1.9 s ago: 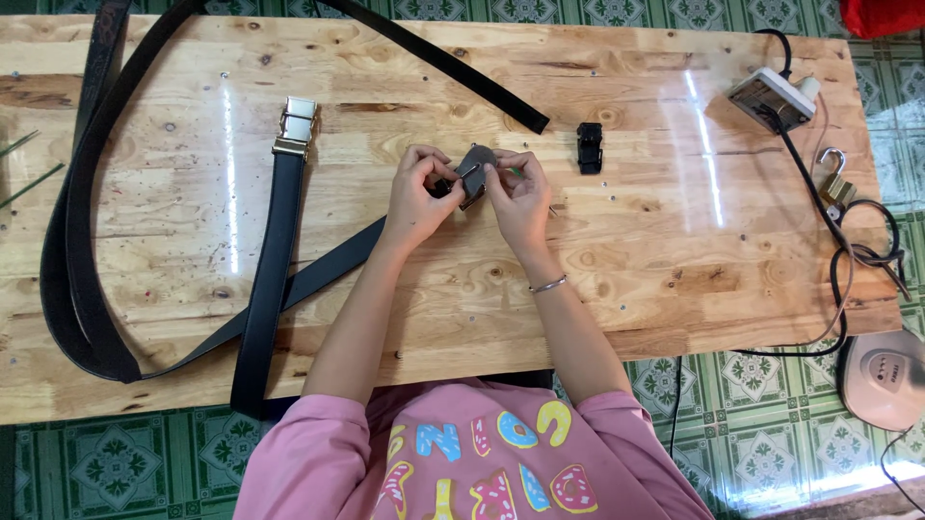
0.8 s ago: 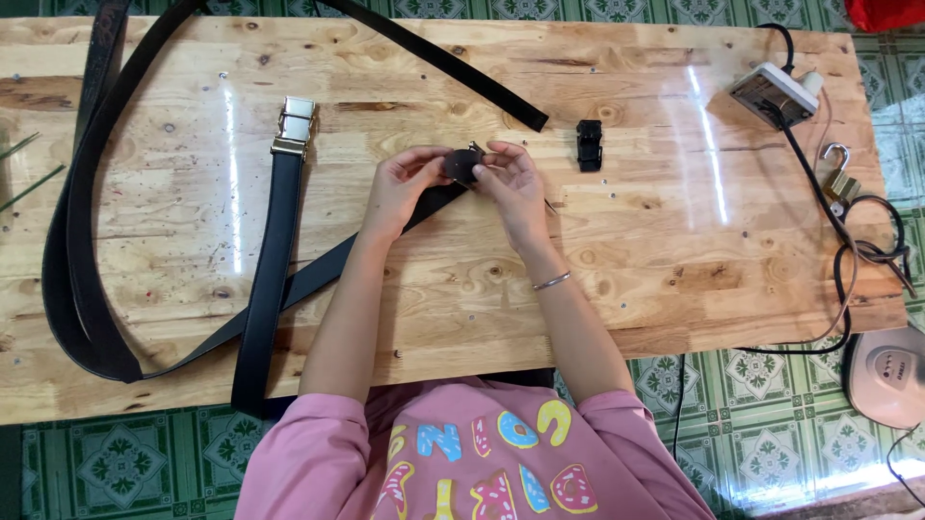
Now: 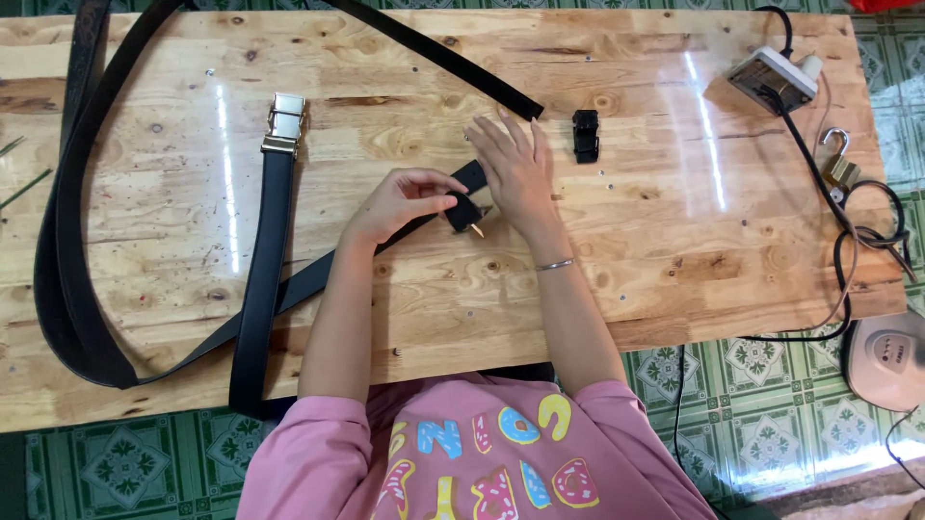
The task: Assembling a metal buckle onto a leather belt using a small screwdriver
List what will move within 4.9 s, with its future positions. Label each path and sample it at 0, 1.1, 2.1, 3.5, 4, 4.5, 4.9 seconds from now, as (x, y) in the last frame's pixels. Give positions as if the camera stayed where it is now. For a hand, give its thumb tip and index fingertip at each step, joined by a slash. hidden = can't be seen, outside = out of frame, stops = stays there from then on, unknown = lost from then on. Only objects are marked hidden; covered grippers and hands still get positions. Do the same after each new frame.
black leather belt strap: (311, 279) (313, 274) (310, 277) (316, 274) (315, 275) (328, 268) (328, 265)
metal pin buckle with leather tab: (465, 214) (460, 172) (470, 173) (475, 174) (470, 174) (495, 170) (517, 174)
left hand: (456, 203)/(459, 185) (448, 180)/(438, 157) (461, 192)/(458, 176) (459, 193)/(465, 168) (458, 190)/(462, 164) (480, 188)/(482, 169) (472, 189)/(439, 172)
right hand: (480, 156)/(463, 130) (483, 153)/(488, 149) (474, 168)/(478, 155) (482, 170)/(493, 125) (483, 178)/(491, 131) (500, 158)/(499, 156) (520, 149)/(521, 150)

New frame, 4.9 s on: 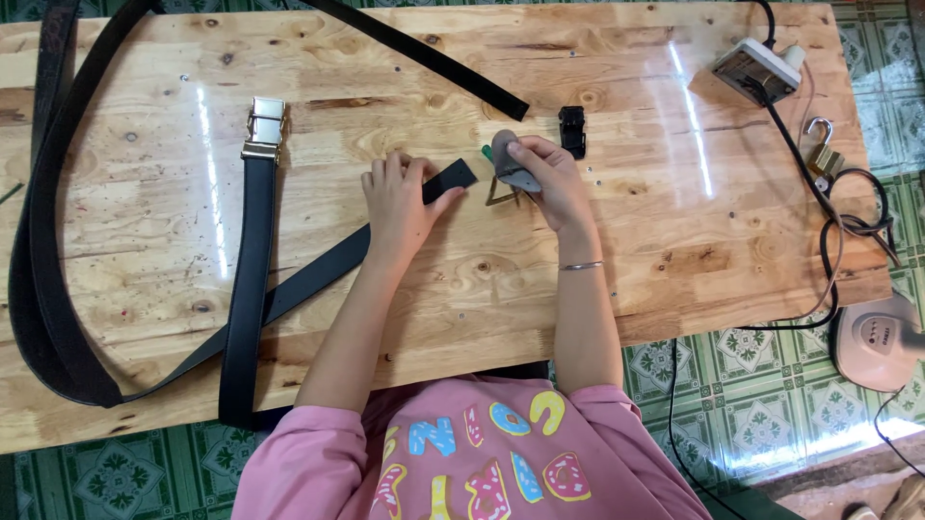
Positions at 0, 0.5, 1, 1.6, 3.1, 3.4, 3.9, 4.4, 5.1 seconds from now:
metal pin buckle with leather tab: (507, 173) (506, 210) (505, 210) (502, 213) (495, 197) (490, 195) (495, 180) (498, 168) (493, 167)
left hand: (462, 189)/(428, 173) (469, 197)/(468, 168) stops
right hand: (509, 148)/(510, 149) (486, 185)/(487, 179) (487, 183)/(485, 178) (488, 191)/(480, 187) (480, 184)/(478, 166) (478, 185)/(477, 169) (504, 175)/(505, 168) (510, 155)/(508, 144) (476, 176)/(489, 129)

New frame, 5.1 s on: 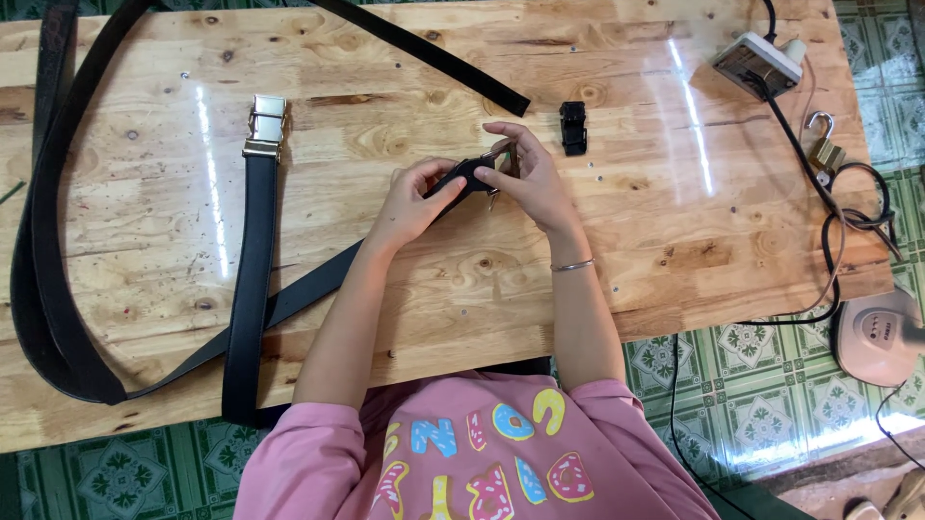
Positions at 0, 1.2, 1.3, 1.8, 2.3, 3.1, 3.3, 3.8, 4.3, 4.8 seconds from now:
metal pin buckle with leather tab: (493, 165) (487, 184) (486, 185) (480, 183) stops
tiny silver screw: hidden (506, 131) (504, 132) (470, 176) (468, 179) (462, 176) (461, 176) (458, 174) (466, 178) (466, 180)
right hand: (476, 173)/(489, 126) (505, 134)/(509, 130) (505, 135)/(507, 134) (476, 181)/(475, 173) (475, 183)/(473, 177) (467, 180)/(469, 161) (467, 176)/(469, 156) (465, 181)/(462, 173) (461, 187)/(467, 173) (462, 190)/(462, 169)

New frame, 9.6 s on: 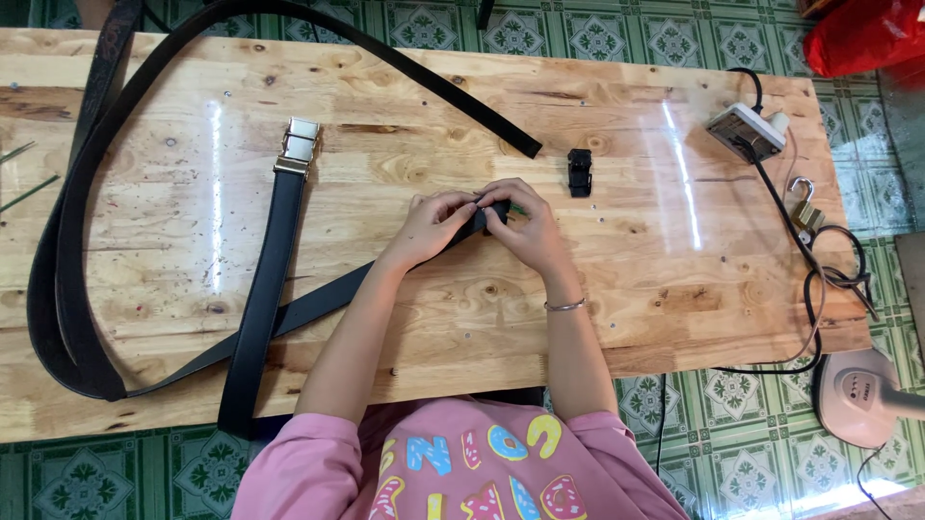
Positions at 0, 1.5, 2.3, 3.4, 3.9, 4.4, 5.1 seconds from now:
metal pin buckle with leather tab: (494, 211) (497, 211) (496, 211) (475, 172) (478, 179) stops
small green screwdriver: (516, 212) (516, 212) (516, 212) (576, 174) (516, 222) (512, 218) (508, 220)
left hand: (477, 201)/(491, 200) (473, 203)/(485, 200) (470, 205)/(482, 200) (453, 179)/(459, 180) (455, 183)/(461, 181) (459, 187)/(465, 183) (464, 190)/(468, 187)
right hand: (485, 211)/(483, 205) (484, 212)/(482, 205) (484, 210)/(482, 205) (569, 171)/(576, 159) (506, 219)/(504, 214) (503, 214)/(502, 209) (491, 206)/(506, 219)

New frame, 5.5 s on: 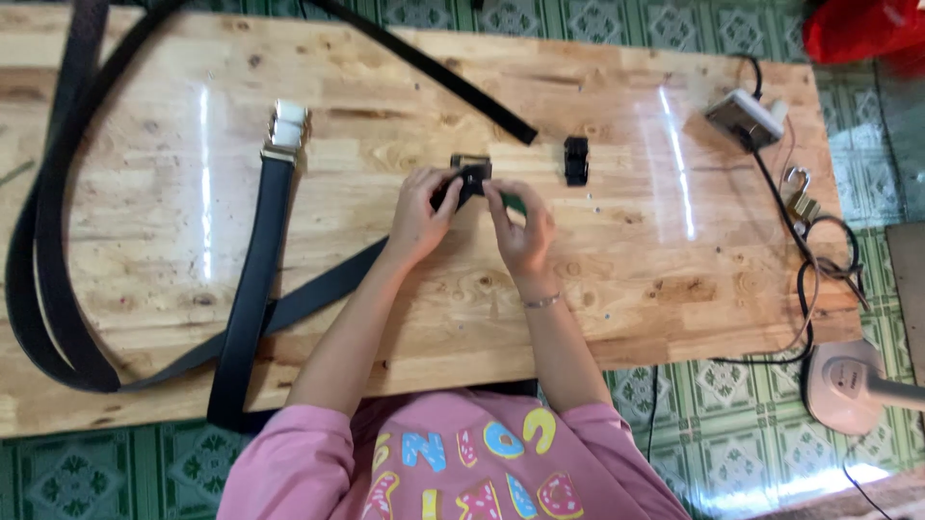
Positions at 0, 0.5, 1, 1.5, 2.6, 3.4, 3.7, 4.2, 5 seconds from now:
small green screwdriver: (507, 199) (497, 198) (496, 194) (496, 197) stops
right hand: (483, 187)/(501, 179) (491, 201)/(496, 181) (501, 203)/(500, 177) (492, 202)/(511, 180) (494, 204)/(496, 179) (495, 212)/(494, 192) (499, 212)/(498, 195) (503, 206)/(505, 181) (488, 204)/(500, 193)

